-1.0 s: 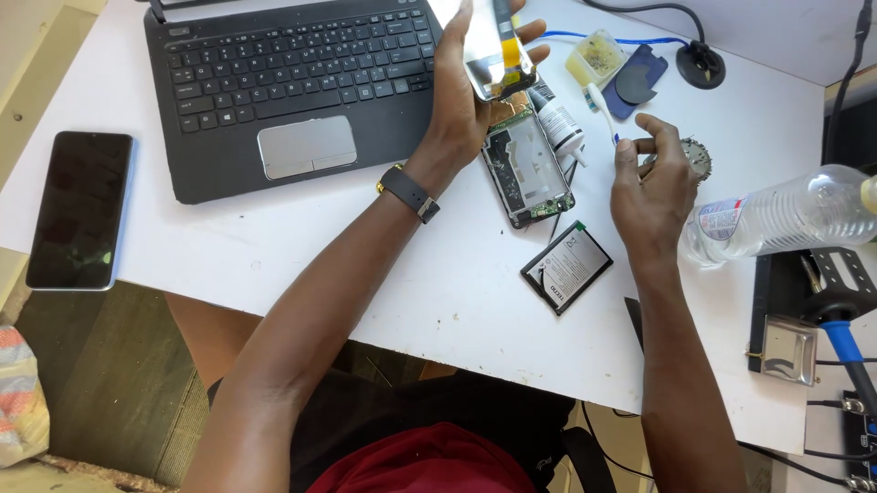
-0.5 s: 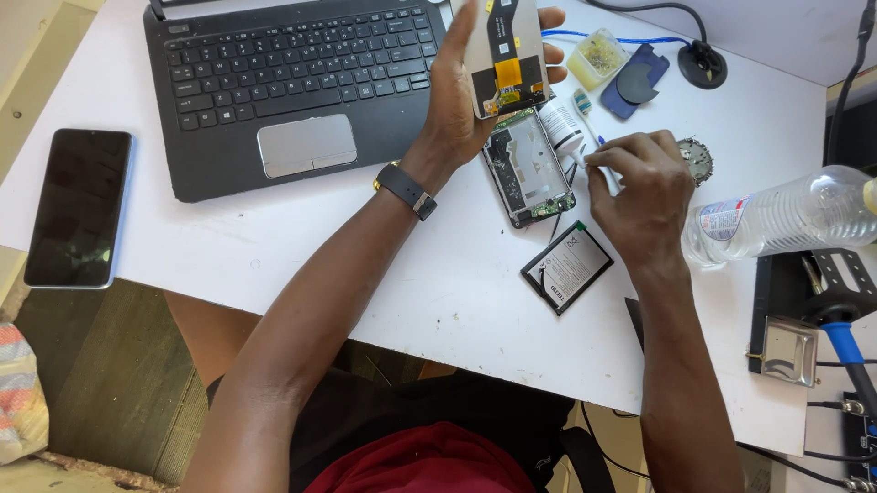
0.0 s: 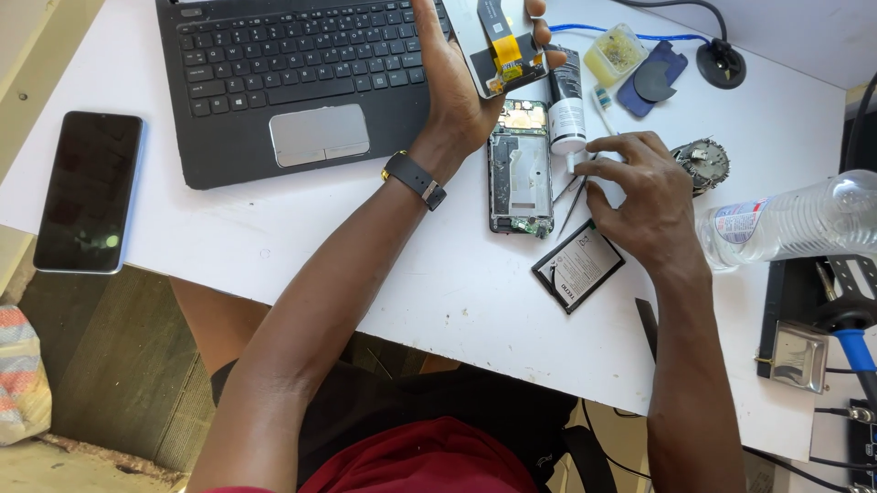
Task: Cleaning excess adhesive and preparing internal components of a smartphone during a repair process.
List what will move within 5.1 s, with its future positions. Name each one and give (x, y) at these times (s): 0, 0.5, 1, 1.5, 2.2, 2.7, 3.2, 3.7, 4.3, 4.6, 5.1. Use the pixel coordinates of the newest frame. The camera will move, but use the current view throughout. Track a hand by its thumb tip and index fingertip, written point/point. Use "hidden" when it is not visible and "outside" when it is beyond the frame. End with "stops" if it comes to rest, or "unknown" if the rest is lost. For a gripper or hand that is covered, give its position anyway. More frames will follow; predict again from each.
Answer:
phone display panel with yellow flex cable: (493, 34) (482, 47) (478, 47) (492, 66) (530, 103) (534, 113) (537, 118) (542, 122) (541, 121) (553, 124) (546, 122)
black tweezers: (573, 199) (582, 210) (638, 175) (615, 179) (569, 193) (568, 191) (569, 192) (571, 188) (571, 188) (606, 187) (604, 163)
left hand: outside outside outside/(500, 9) (442, 10)/(512, 44) (522, 50)/(545, 101) (532, 56)/(551, 106) (537, 63)/(555, 108) (551, 65)/(560, 110) (548, 67)/(557, 114) (565, 62)/(604, 77) (560, 72)/(555, 119)
right hand: (590, 183)/(574, 168) (595, 207)/(572, 183) (643, 181)/(646, 174) (600, 156)/(608, 151) (539, 189)/(544, 180) (534, 192)/(540, 184) (534, 193)/(544, 186) (538, 187)/(548, 181) (538, 187)/(546, 178) (577, 166)/(581, 159) (588, 162)/(607, 116)

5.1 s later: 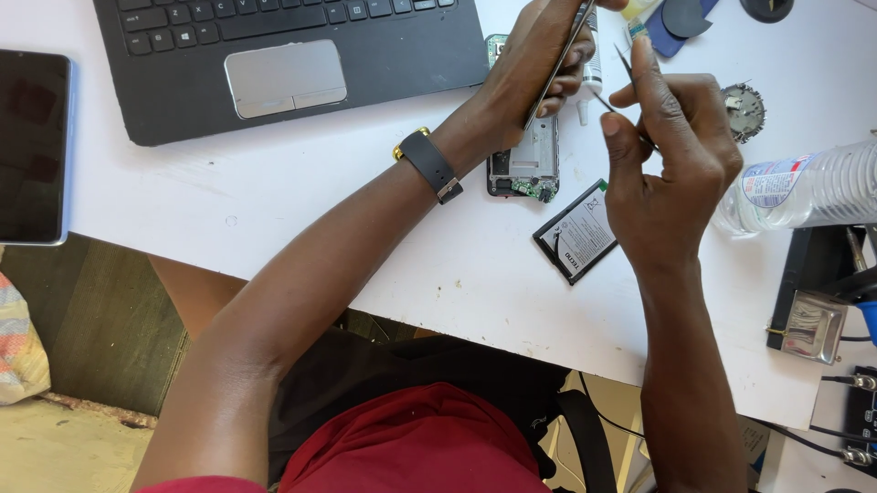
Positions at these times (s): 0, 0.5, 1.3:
phone display panel with yellow flex cable: (560, 58) (568, 68) (571, 77)
black tweezers: (630, 110) (615, 101) (608, 101)
left hand: outside/(570, 55) (607, 5)/(609, 43) (613, 2)/(616, 48)
right hand: (612, 108)/(641, 47) (613, 96)/(624, 89) (604, 96)/(616, 88)

